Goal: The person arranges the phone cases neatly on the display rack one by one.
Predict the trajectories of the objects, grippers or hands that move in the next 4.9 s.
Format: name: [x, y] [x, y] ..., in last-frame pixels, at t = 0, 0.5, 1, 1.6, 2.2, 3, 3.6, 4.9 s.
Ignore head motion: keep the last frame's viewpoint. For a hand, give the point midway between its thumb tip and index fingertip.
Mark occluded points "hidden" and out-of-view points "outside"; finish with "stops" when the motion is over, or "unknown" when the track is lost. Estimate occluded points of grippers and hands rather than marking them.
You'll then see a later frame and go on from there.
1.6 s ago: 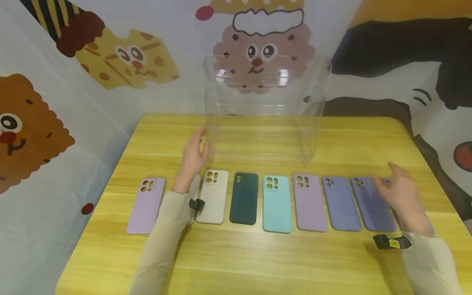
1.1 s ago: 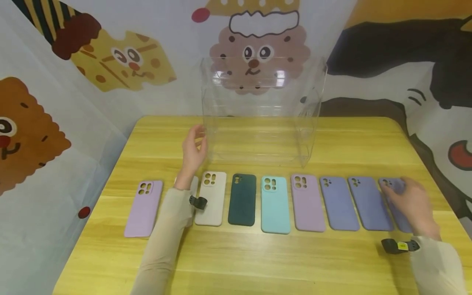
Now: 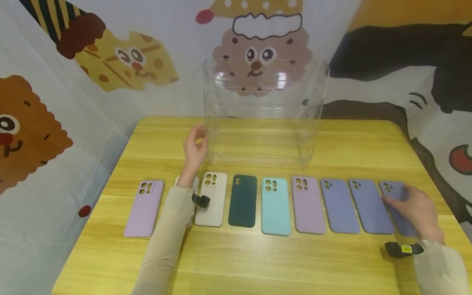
periwinkle blue phone case: [403, 208] [403, 207] [402, 196] [391, 180] [376, 161] [329, 129] [274, 98] [232, 82]
right hand: [399, 195] [404, 193] [405, 182] [395, 163] [381, 145] [333, 113] [278, 77] [234, 61]

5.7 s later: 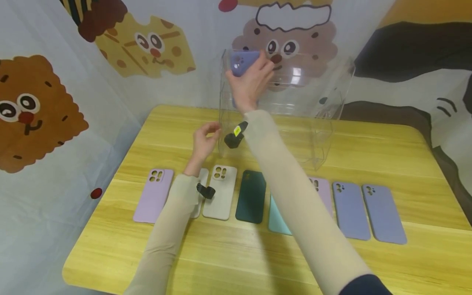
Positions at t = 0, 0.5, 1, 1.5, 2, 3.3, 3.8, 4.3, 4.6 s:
periwinkle blue phone case: [384, 214] [384, 214] [384, 214] [384, 214] [384, 214] [384, 214] [384, 214] [384, 214] [389, 205]
right hand: [247, 58] [250, 55] [254, 56] [264, 76] [278, 107] [365, 171] [388, 183] [392, 192] [389, 193]

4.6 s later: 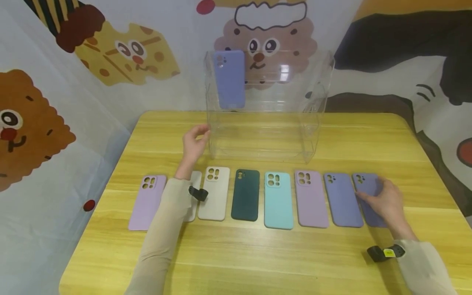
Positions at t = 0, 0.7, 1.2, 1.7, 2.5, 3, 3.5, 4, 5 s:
periwinkle blue phone case: [373, 200] [374, 199] [376, 193] [368, 174] [346, 142] [321, 119] [297, 92] [279, 69] [270, 78]
right hand: [374, 187] [374, 187] [377, 178] [371, 160] [351, 127] [325, 102] [302, 73] [288, 51] [275, 61]

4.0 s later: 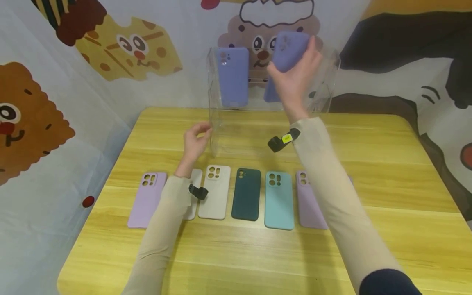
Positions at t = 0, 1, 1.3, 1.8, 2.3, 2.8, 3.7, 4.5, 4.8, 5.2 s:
periwinkle blue phone case: [285, 67] [275, 76] stops
right hand: [294, 50] [280, 60] [278, 61] [279, 61] [280, 61] [280, 74] [285, 120] [311, 160] [327, 172] [341, 180]

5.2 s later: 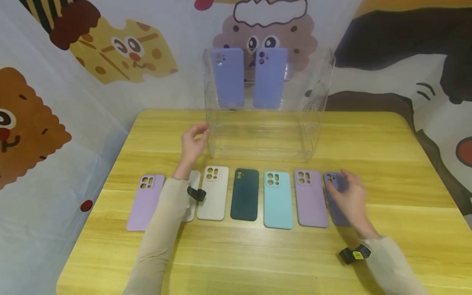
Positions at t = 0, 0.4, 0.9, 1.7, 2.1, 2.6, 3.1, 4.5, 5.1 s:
periwinkle blue phone case: [341, 199] [341, 199] [341, 199] [346, 193] [346, 188] [342, 170] [336, 149] [316, 63] [313, 53]
right hand: [338, 178] [341, 182] [340, 184] [346, 177] [347, 172] [343, 152] [339, 129] [322, 36] [322, 28]

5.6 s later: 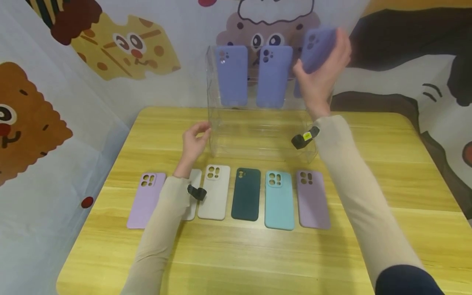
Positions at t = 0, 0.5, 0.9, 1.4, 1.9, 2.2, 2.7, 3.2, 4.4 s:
periwinkle blue phone case: [315, 64] [313, 70] [311, 74] stops
right hand: [321, 42] [320, 50] [316, 53] [314, 57] [313, 57] [314, 58] [322, 68] [328, 101] [315, 172]

